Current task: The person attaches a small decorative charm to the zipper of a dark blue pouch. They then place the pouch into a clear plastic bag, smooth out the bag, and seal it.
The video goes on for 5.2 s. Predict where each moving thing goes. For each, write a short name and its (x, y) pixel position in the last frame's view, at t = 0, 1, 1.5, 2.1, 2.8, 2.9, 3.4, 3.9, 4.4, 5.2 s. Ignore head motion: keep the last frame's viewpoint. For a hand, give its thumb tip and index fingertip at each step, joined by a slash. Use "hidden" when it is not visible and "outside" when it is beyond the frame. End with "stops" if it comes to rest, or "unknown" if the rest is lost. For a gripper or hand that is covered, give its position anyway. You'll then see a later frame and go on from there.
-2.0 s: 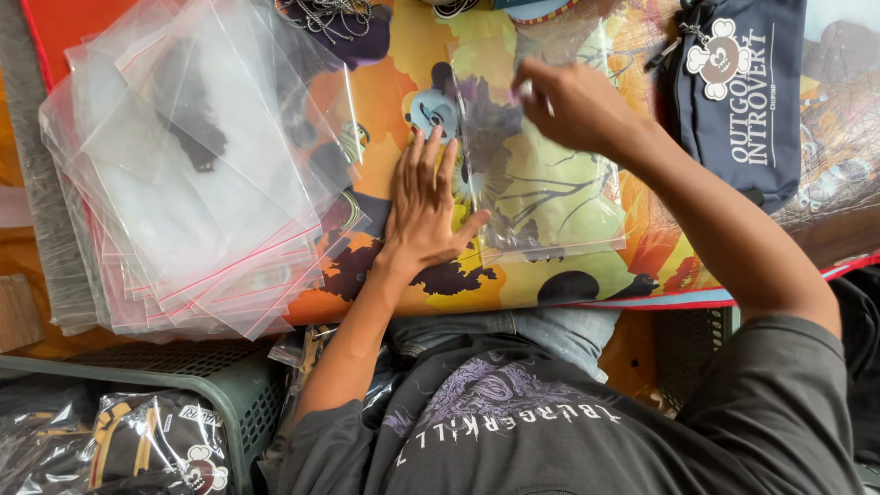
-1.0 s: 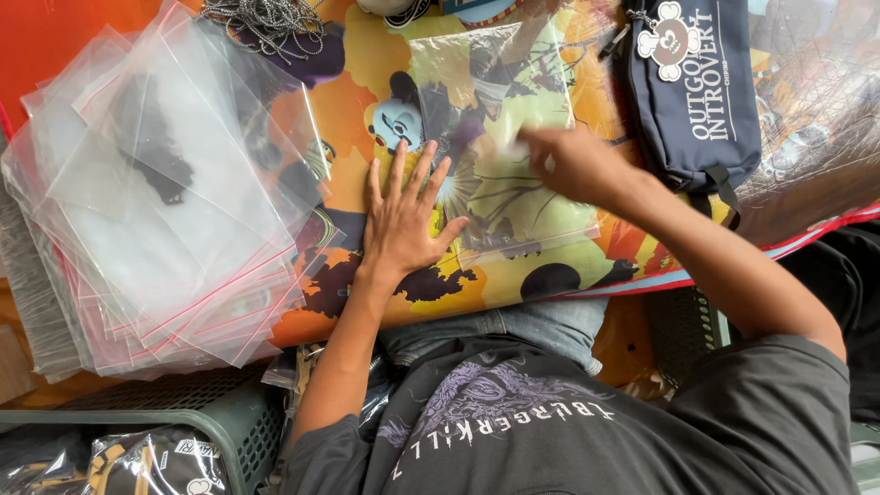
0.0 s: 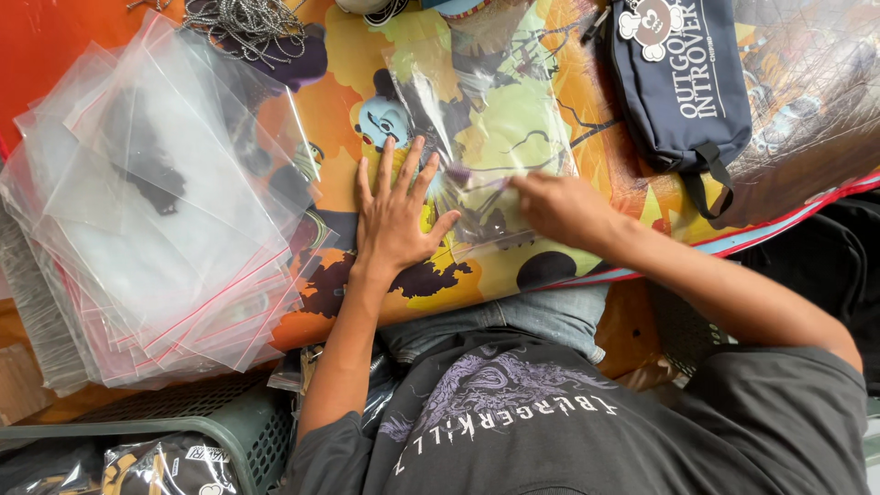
purple toothbrush: (495, 182) (586, 214) (567, 255) (505, 232) (486, 214) (470, 184) (448, 67) (662, 104) (601, 39) (502, 181)
clear plastic zip bag: (484, 138) (484, 138) (484, 138) (484, 138) (484, 138) (484, 138) (484, 138) (531, 195) (508, 178) (497, 142)
left hand: (459, 214)/(438, 158) (463, 215)/(442, 156) (465, 212)/(443, 155) (438, 201)/(439, 158) (454, 225)/(428, 148) (462, 231)/(430, 150) (463, 233)/(467, 186) (454, 193)/(459, 205) (398, 160)/(373, 140) (433, 161)/(437, 122)
right hand: (529, 202)/(503, 179) (605, 239)/(598, 228) (582, 281)/(575, 272) (538, 252)/(537, 259) (523, 211)/(508, 213) (502, 189)/(485, 189) (477, 70)/(468, 63) (627, 160)/(638, 151) (551, 90)/(580, 82) (526, 190)/(512, 183)

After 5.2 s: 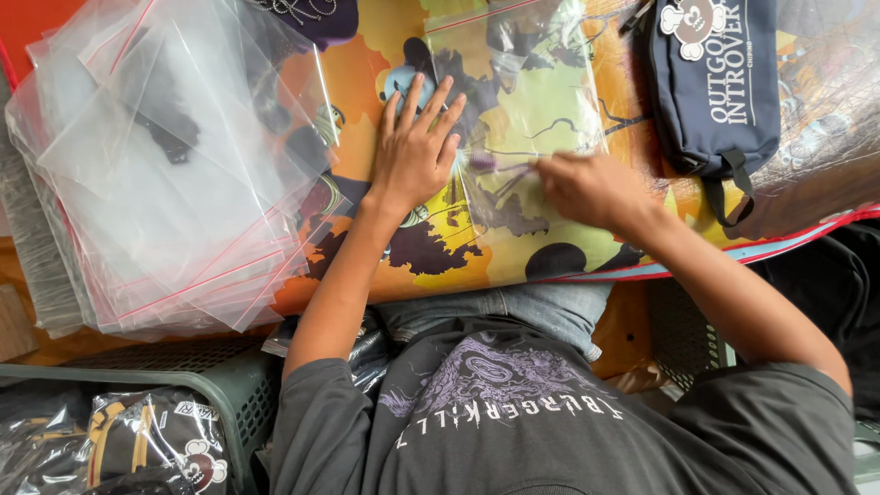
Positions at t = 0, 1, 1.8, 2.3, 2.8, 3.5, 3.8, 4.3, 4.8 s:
purple toothbrush: (523, 164) (501, 149) (535, 35) (579, 34) (566, 99) (590, 131) (621, 164) (582, 247) (577, 246)
left hand: (455, 136)/(464, 95) (472, 178)/(462, 89) (483, 190)/(455, 90) (485, 191)/(461, 95) (483, 190)/(461, 97) (485, 191)/(463, 98) (486, 191)/(465, 96) (489, 188)/(469, 94) (489, 183)/(467, 91)
right hand: (546, 175)/(532, 168) (529, 144)/(520, 150) (561, 51)/(552, 40) (592, 66)/(590, 57) (582, 126)/(578, 110) (594, 168)/(594, 145) (623, 196)/(630, 186) (593, 271)/(584, 262) (590, 268)/(586, 253)

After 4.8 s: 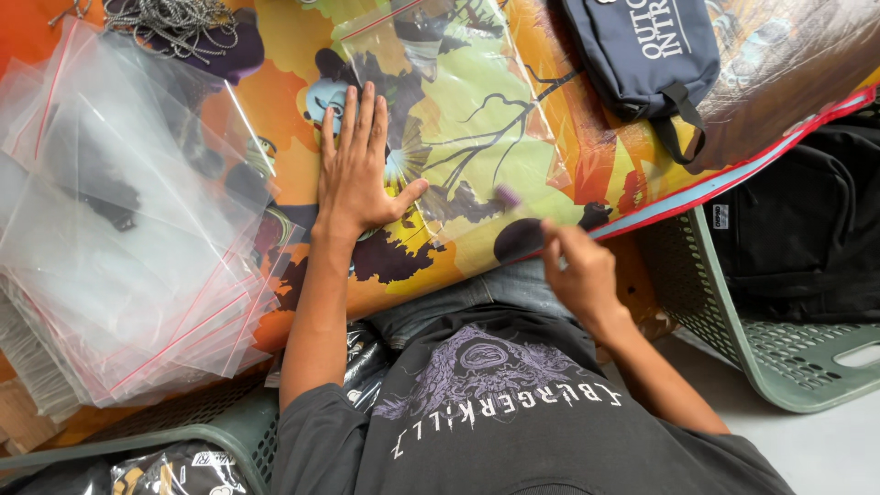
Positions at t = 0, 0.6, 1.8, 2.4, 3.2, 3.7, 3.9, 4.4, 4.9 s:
purple toothbrush: (533, 221) (462, 249) (401, 37) (540, 76) (564, 95) outside outside stops
clear plastic zip bag: (454, 107) (454, 107) (454, 107) (454, 107) (454, 107) (451, 111) (448, 130) (424, 106) (449, 111)
left hand: (429, 180)/(382, 95) (421, 172)/(378, 98) (438, 204)/(396, 104) (432, 193)/(399, 109) (433, 194)/(401, 109) (426, 185)/(428, 152) (418, 163)/(416, 159) (335, 117)/(374, 132) (462, 217)/(443, 169)
right hand: (553, 240)/(545, 226) (489, 261)/(470, 250) (425, 31)/(422, 43) (552, 112)/(552, 100) (583, 118)/(583, 105) outside (527, 27)/(502, 12) (493, 121)/(490, 111) (489, 127)/(508, 78)

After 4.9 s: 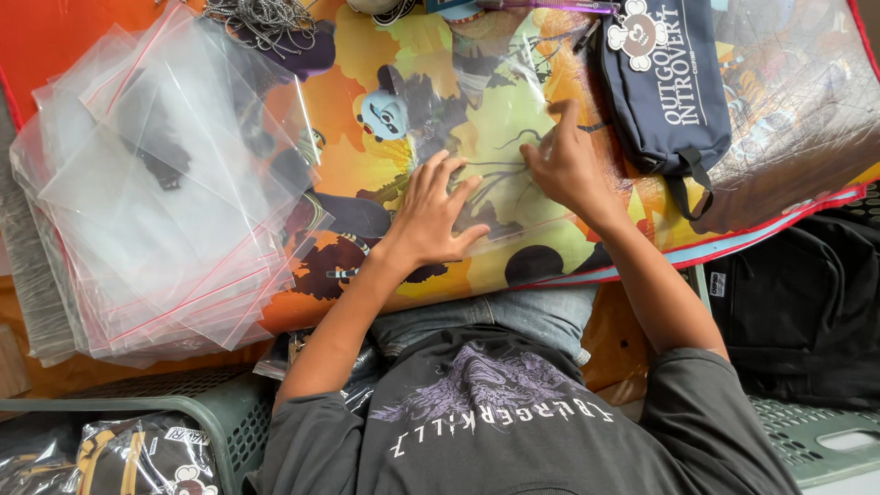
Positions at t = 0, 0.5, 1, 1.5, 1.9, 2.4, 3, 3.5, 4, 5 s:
clear plastic zip bag: (492, 131) (469, 127) (474, 123) (473, 124) (472, 125) (465, 122) stops
dark blue printed pouch with bear charm: (665, 76) (665, 76) (665, 76) (665, 76) (665, 76) (665, 76) (665, 76) (665, 76) (681, 101) (548, 195)
left hand: (489, 226)/(479, 179) (485, 218)/(473, 214) (489, 216)/(477, 214) (491, 223)/(482, 221) (488, 216)/(482, 219) (456, 211)/(456, 211) (371, 208)/(347, 189) (284, 215)/(243, 189) (504, 222)/(506, 195) (513, 154)/(508, 152)
right hand: (526, 151)/(551, 111) (518, 214)/(517, 191) (516, 217)/(516, 212) (515, 219)/(519, 214) (510, 217)/(515, 208) (533, 189)/(532, 190) (530, 209)/(536, 178) (485, 203)/(485, 169) (685, 125)/(756, 93) (591, 245)/(605, 193)

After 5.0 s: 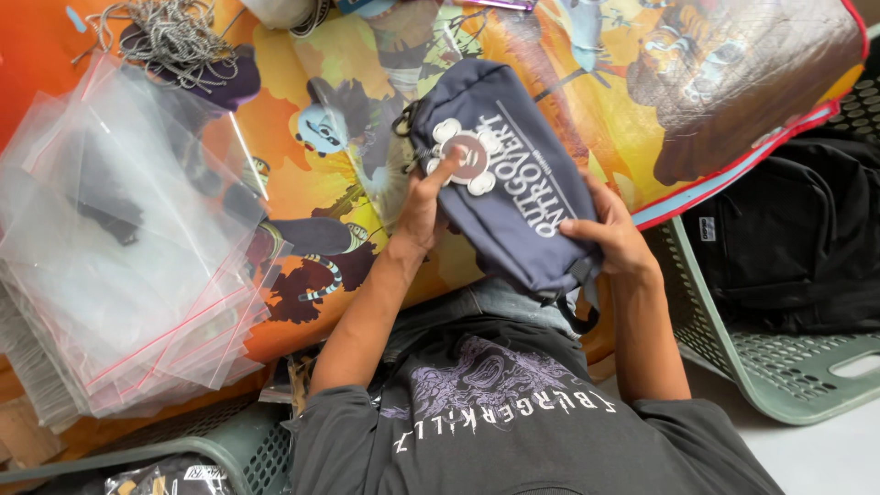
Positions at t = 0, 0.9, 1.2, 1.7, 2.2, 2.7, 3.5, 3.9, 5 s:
clear plastic zip bag: (392, 117) (392, 117) (396, 116) (398, 116) (399, 105) (429, 116) (409, 124) (400, 116) (406, 126)
dark blue printed pouch with bear charm: (506, 179) (470, 170) (528, 188) (521, 225) (508, 225) (483, 169) (440, 159) (420, 132) (412, 121)
left hand: (456, 148)/(456, 143) (476, 202)/(466, 177) (438, 211)/(424, 199) (428, 197)/(419, 200) (420, 174)/(421, 182) (484, 183)/(479, 187) (494, 270)/(441, 203) (456, 239)/(422, 200) (435, 226)/(403, 224)
right hand: (555, 223)/(560, 167) (504, 240)/(510, 194) (572, 250)/(569, 203) (577, 277)/(565, 232) (567, 270)/(552, 229) (506, 222)/(517, 192) (509, 162)/(512, 143) (500, 236)/(489, 135) (492, 215)/(494, 183)

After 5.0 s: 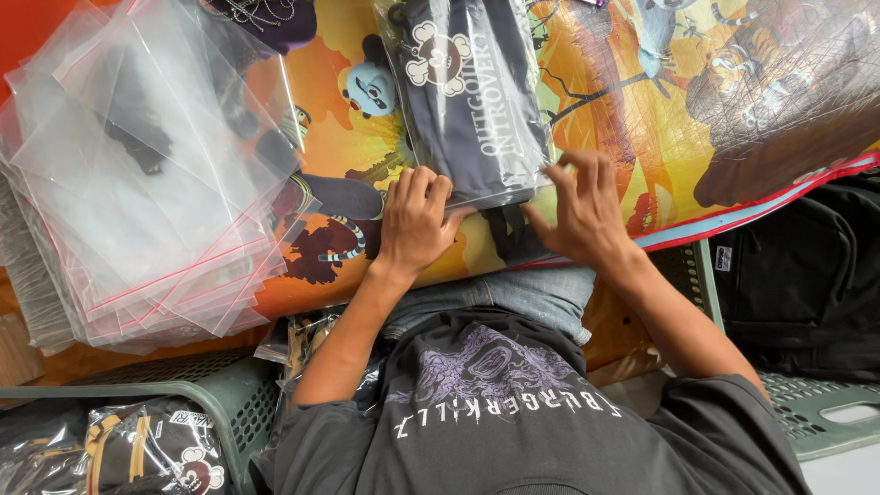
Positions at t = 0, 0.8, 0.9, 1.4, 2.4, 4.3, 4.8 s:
clear plastic zip bag: (465, 99) (468, 82) (466, 80) (464, 82) (457, 90) (418, 68) (454, 86)
dark blue printed pouch with bear charm: (467, 96) (472, 87) (470, 84) (468, 85) (460, 79) (416, 59) (451, 80)
left hand: (473, 207)/(444, 199) (486, 180)/(476, 183) (485, 177)/(475, 182) (489, 190)/(481, 190) (458, 191)/(462, 205) (378, 74)/(380, 79) (480, 211)/(462, 166)
right hand: (530, 206)/(543, 173) (513, 201)/(509, 171) (486, 233)/(505, 171) (486, 162)/(510, 157) (514, 190)/(519, 154) unknown

